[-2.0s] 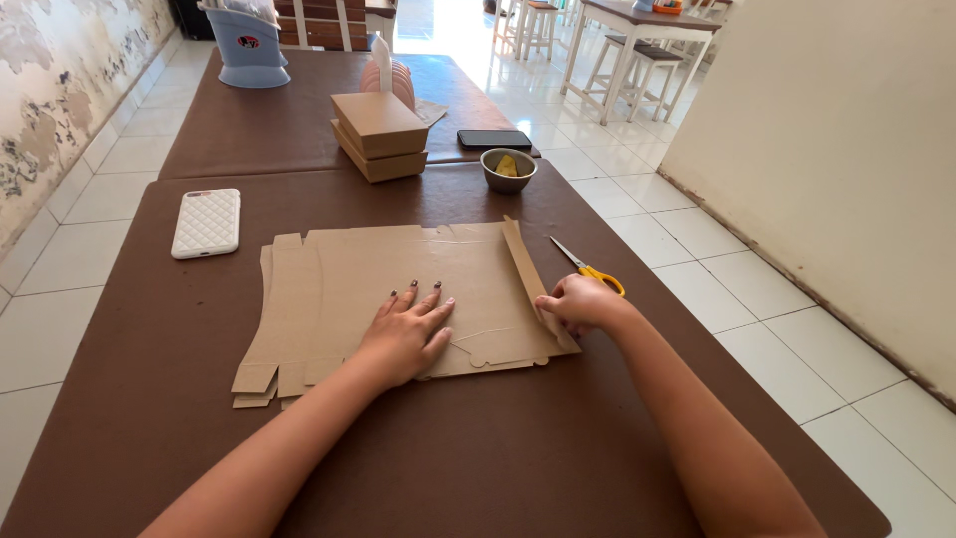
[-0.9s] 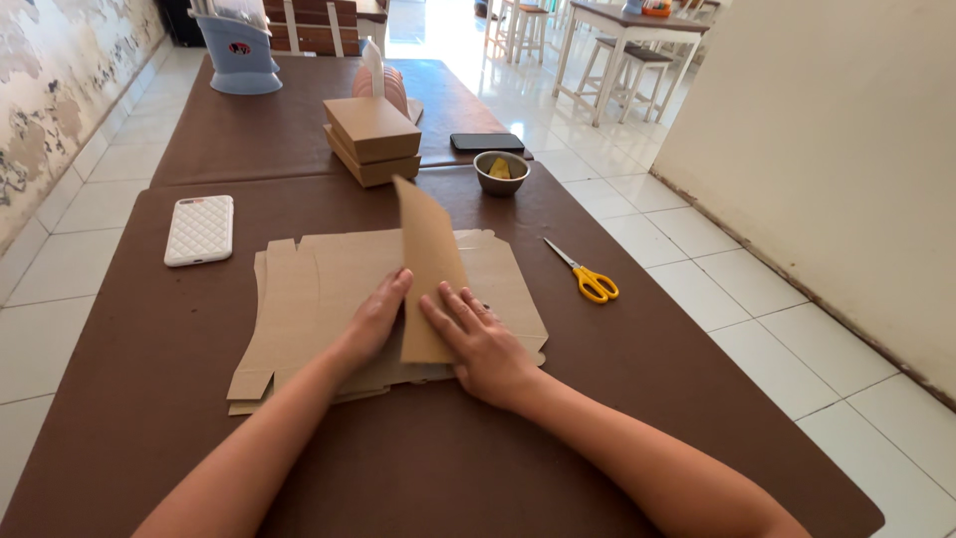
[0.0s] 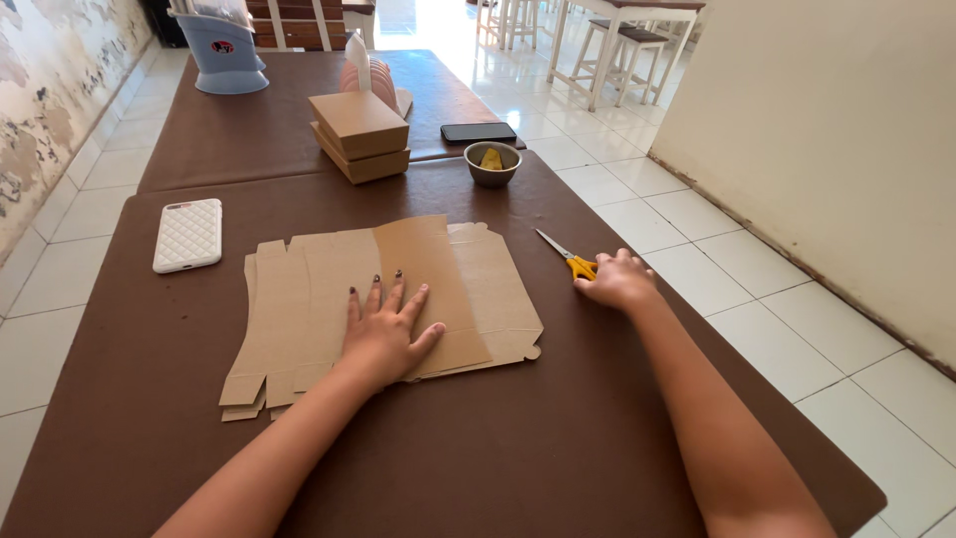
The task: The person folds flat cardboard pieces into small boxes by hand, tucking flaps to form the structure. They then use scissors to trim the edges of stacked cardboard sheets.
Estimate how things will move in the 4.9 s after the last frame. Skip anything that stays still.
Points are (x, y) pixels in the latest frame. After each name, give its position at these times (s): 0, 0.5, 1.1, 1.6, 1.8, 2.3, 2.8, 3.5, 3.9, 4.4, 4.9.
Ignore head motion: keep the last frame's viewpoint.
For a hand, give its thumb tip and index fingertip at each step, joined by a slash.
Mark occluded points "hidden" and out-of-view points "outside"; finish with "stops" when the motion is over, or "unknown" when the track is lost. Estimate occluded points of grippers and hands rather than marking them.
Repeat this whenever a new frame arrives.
yellow-handled scissors: (574, 262) (547, 241) (425, 316) (426, 274) (430, 256) (427, 217) (436, 236) (437, 304) (430, 323) (420, 255) (424, 223)
right hand: (576, 285)/(603, 262) (553, 262)/(560, 245) (453, 324)/(448, 314) (454, 285)/(449, 274) (455, 265)/(450, 252) (449, 230)/(448, 217) (457, 247)/(456, 231) (464, 313)/(463, 298) (460, 329)/(457, 317) (444, 266)/(443, 253) (445, 233)/(443, 220)

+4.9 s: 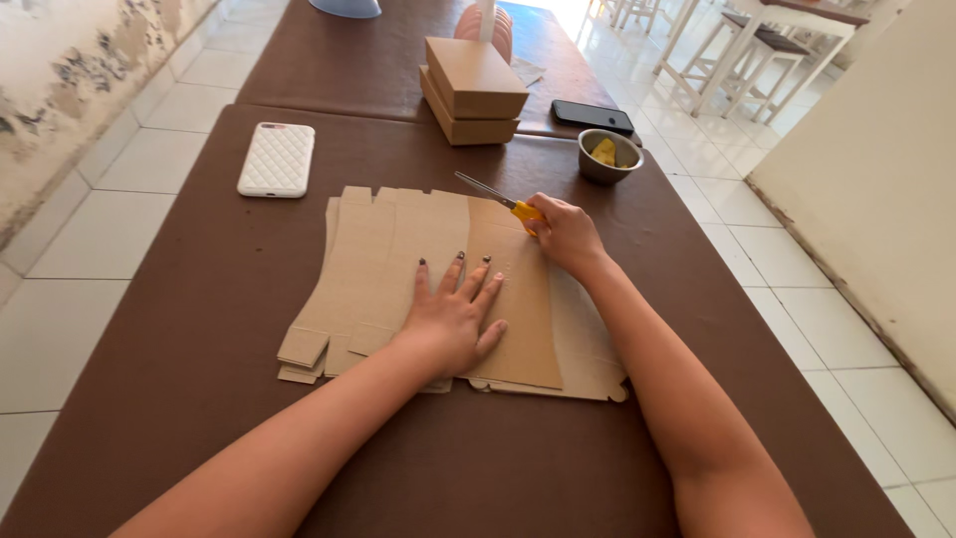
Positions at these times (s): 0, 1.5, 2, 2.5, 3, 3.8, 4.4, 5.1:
yellow-handled scissors: (515, 206) (523, 272) (523, 323) (514, 313) (517, 237) (520, 214) (521, 292) (520, 323)
right hand: (529, 220)/(531, 206) (540, 291)/(540, 276) (539, 342)/(543, 328) (534, 331)/(534, 318) (531, 254)/(534, 238) (535, 230)/(535, 215) (539, 312)/(539, 294) (541, 344)/(544, 330)

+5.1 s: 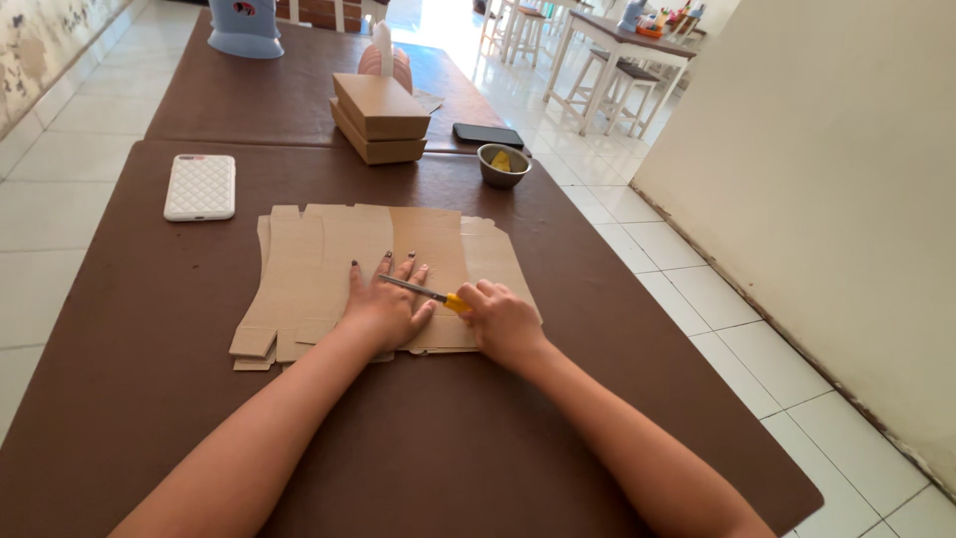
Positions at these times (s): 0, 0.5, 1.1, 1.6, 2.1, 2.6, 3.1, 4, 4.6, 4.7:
flat brown cardboard box blank: (388, 279) (388, 279) (388, 279) (388, 279) (388, 279) (388, 279) (392, 270) (318, 280) (394, 287) (393, 285)
yellow-handled scissors: (447, 299) (439, 248) (435, 203) (441, 229) (448, 281) (488, 264) (562, 260) (559, 263) (550, 250) (544, 249)
left hand: (429, 306)/(421, 265) (432, 306)/(421, 265) (429, 303)/(418, 262) (430, 306)/(418, 267) (432, 306)/(419, 266) (430, 308)/(421, 267) (432, 288)/(399, 249) (252, 186)/(224, 162) (304, 227)/(297, 224) (303, 227)/(295, 219)
right hand: (466, 315)/(467, 302) (455, 262)/(457, 250) (448, 216)/(449, 204) (453, 241)/(453, 228) (465, 294)/(464, 282) (498, 283)/(500, 261) (570, 262)/(571, 266) (567, 264)/(568, 269) (542, 262)/(554, 263) (539, 260)/(543, 268)

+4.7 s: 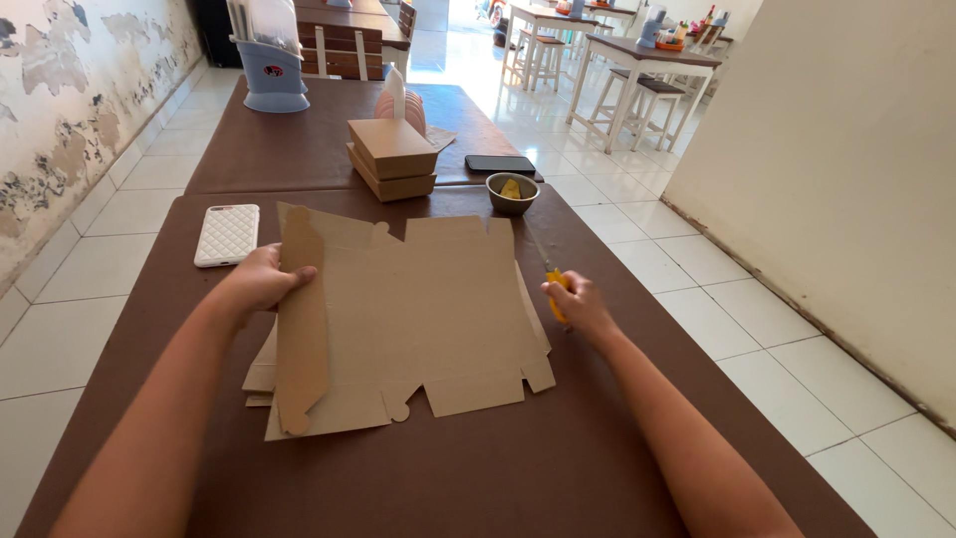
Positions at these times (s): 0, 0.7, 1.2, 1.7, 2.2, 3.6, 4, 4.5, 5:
yellow-handled scissors: (551, 275) (513, 291) (527, 294) (526, 289) (495, 280) (493, 275) (520, 265) (471, 293) (467, 272)
left hand: (312, 270)/(306, 263) (458, 327)/(444, 276) (477, 350)/(467, 313) (486, 344)/(482, 301) (492, 344)/(484, 294) (497, 342)/(478, 292) (493, 329)/(474, 319) (498, 349)/(477, 307) (498, 348)/(480, 304)
right hand: (546, 286)/(553, 295) (507, 294)/(501, 299) (522, 294)/(513, 297) (523, 287)/(510, 289) (492, 284)/(492, 293) (493, 285)/(487, 289) (510, 273)/(518, 268) (493, 299)/(485, 287) (490, 282)/(478, 270)

